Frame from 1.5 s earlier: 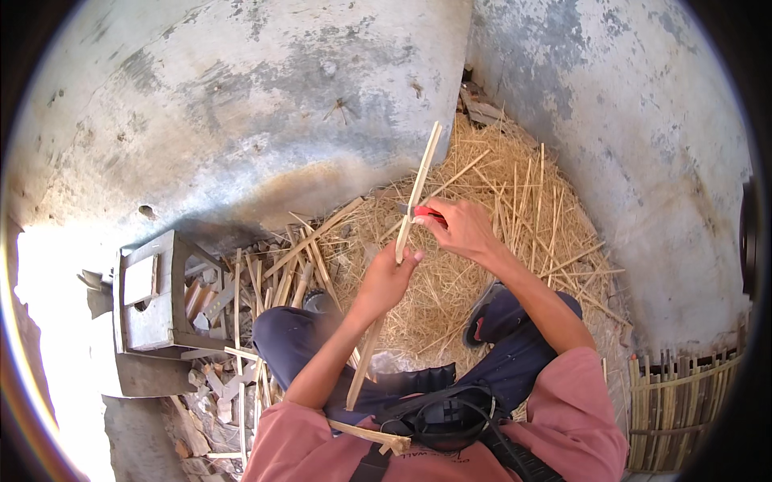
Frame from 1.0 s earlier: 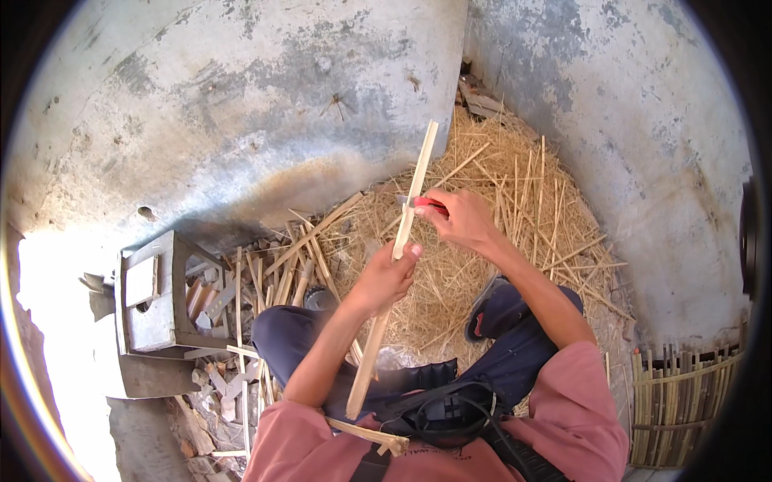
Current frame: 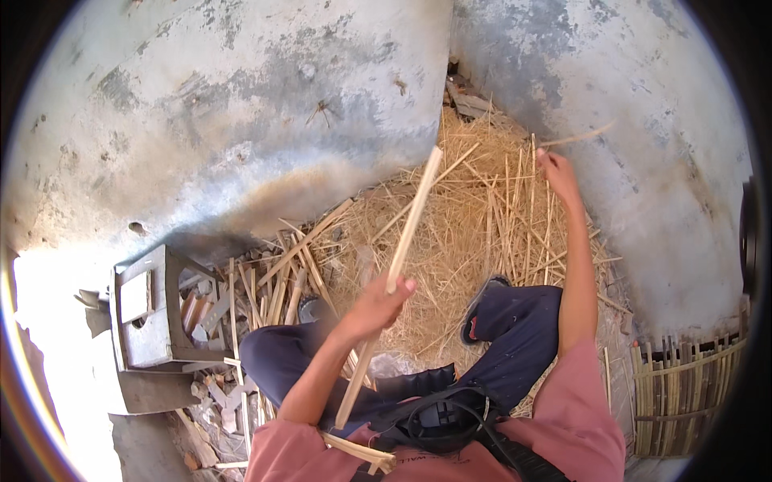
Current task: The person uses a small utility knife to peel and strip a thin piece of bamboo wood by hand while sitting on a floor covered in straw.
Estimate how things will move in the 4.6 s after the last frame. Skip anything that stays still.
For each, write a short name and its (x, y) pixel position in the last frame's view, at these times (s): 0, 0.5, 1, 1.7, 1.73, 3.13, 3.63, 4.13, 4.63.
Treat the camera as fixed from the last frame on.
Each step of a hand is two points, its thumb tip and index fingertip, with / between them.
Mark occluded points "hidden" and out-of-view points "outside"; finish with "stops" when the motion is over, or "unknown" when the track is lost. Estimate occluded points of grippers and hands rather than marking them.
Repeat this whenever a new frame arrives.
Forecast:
long flat bamboo strip: (391, 284) (386, 228) (400, 228) (392, 224) (391, 224) (391, 232) (388, 232) (386, 229) (392, 232)
red utility knife: (448, 191) (465, 181) (413, 251) (412, 253) (411, 253) (403, 258) (400, 255) (401, 250) (403, 257)
left hand: (416, 281)/(406, 290) (387, 252)/(397, 234) (411, 274)/(401, 233) (410, 263)/(404, 246) (409, 264)/(402, 248) (388, 257)/(385, 253) (386, 258)/(382, 254) (398, 254)/(385, 254) (401, 258)/(387, 254)
right hand: (536, 152)/(537, 159) (458, 187)/(465, 189) (411, 262)/(416, 248) (410, 265)/(410, 250) (409, 265)/(408, 249) (408, 270)/(404, 257) (403, 269)/(402, 256) (405, 264)/(402, 251) (408, 270)/(404, 259)

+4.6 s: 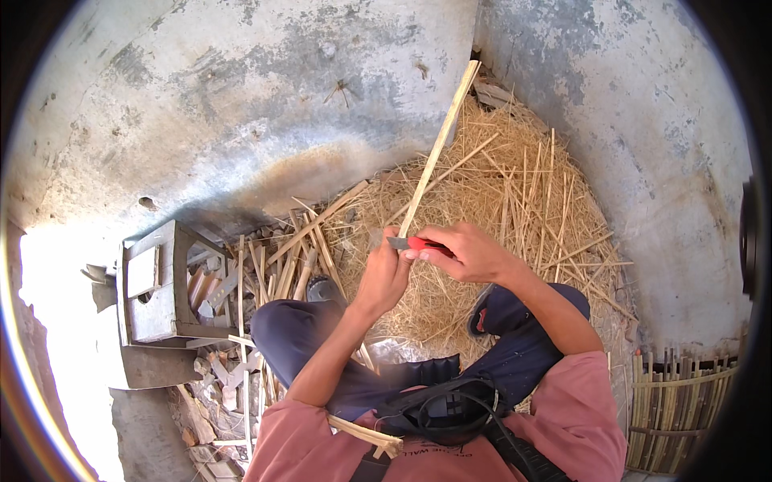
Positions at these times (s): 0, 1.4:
right hand: (423, 256)/(420, 245) (417, 242)/(415, 226)

